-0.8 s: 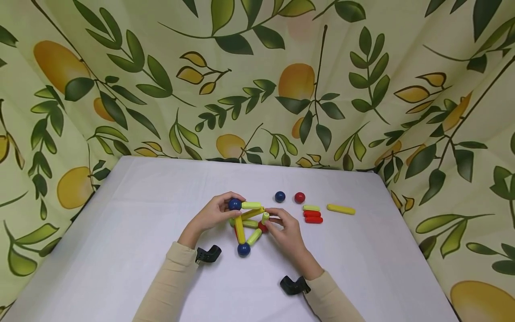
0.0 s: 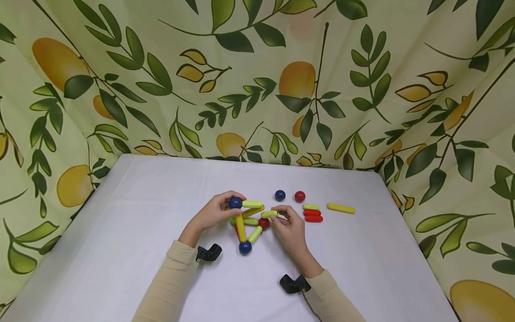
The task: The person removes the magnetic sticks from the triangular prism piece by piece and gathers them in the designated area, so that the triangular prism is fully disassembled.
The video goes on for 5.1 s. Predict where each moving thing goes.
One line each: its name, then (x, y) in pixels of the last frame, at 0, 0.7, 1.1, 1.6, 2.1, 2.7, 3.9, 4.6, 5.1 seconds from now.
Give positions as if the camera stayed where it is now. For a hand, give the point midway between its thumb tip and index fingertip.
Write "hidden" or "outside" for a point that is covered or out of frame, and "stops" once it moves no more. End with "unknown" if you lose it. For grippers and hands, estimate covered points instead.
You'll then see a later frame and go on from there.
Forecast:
short light green magnetic stick: (270, 214) (297, 213) (313, 219) (314, 223) stops
short light green magnetic stick: (252, 204) (252, 204) (252, 204) (252, 204) (252, 204) (252, 204) (252, 204) (252, 203) (277, 200)
right hand: (274, 215) (305, 215) (322, 221) (323, 224) (325, 225) (323, 218) (256, 206) (257, 203) (282, 202)

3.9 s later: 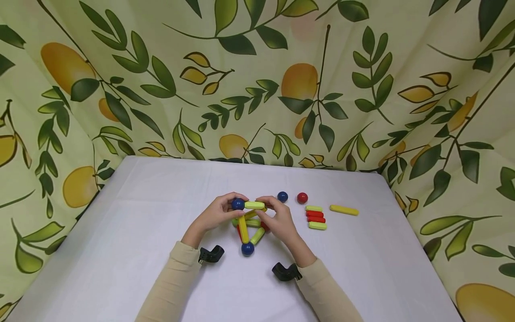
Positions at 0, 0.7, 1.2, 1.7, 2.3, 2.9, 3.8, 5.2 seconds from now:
short light green magnetic stick: (254, 205) (254, 204) (279, 201) (313, 216) (318, 232) stops
left hand: (248, 209) (248, 208) (247, 209) (248, 209) (248, 209) (248, 210) (247, 220) (248, 220)
right hand: (258, 207) (259, 204) (284, 203) (319, 218) (325, 234) (327, 234) (331, 229) (262, 214)

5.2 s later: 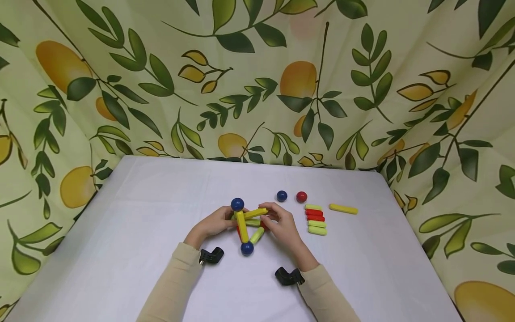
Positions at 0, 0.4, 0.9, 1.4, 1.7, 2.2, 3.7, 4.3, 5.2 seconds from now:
long yellow magnetic stick: (255, 213) (256, 214) (270, 206) (320, 195) (344, 204) (345, 213) stops
right hand: (262, 213) (263, 214) (281, 205) (333, 197) (356, 206) (358, 215) (364, 217) (361, 208) (277, 216)

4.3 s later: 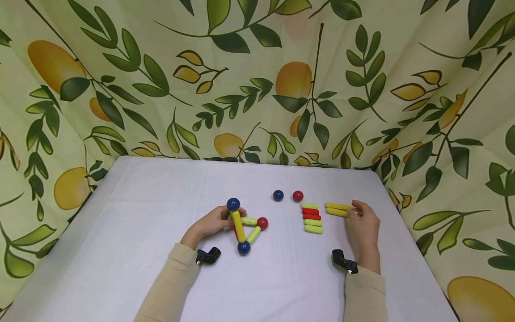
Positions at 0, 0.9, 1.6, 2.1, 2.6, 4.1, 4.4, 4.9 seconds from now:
red magnetic ball: (262, 223) (262, 223) (262, 222) (262, 223) (271, 215) (286, 210) stops
right hand: (356, 207) (273, 215) (261, 225) (260, 226) (269, 215) (286, 206) (284, 202) (245, 202)

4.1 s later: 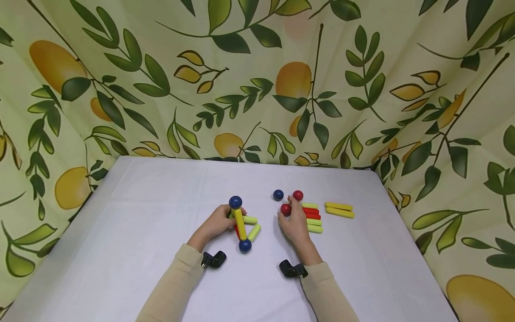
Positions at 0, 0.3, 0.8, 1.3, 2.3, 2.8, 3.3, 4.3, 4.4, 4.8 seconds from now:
blue magnetic ball: (235, 202) (237, 202) (240, 201) (240, 200) (246, 197) (251, 197) (262, 203) stops
right hand: (286, 206) (284, 202) (245, 202) (238, 200) (244, 196) (251, 196) (261, 202) (265, 202) (265, 201) (259, 200)

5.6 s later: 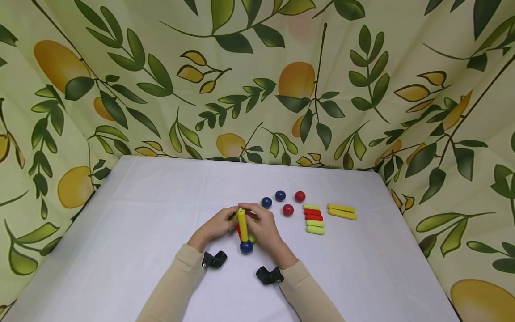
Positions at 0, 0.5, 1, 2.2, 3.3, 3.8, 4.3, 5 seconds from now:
short light green magnetic stick: (237, 215) (246, 211) (255, 203) (317, 232) stops
right hand: (243, 212) (247, 211) (262, 202) (325, 234) (322, 231) (284, 222) (252, 217) (249, 218)

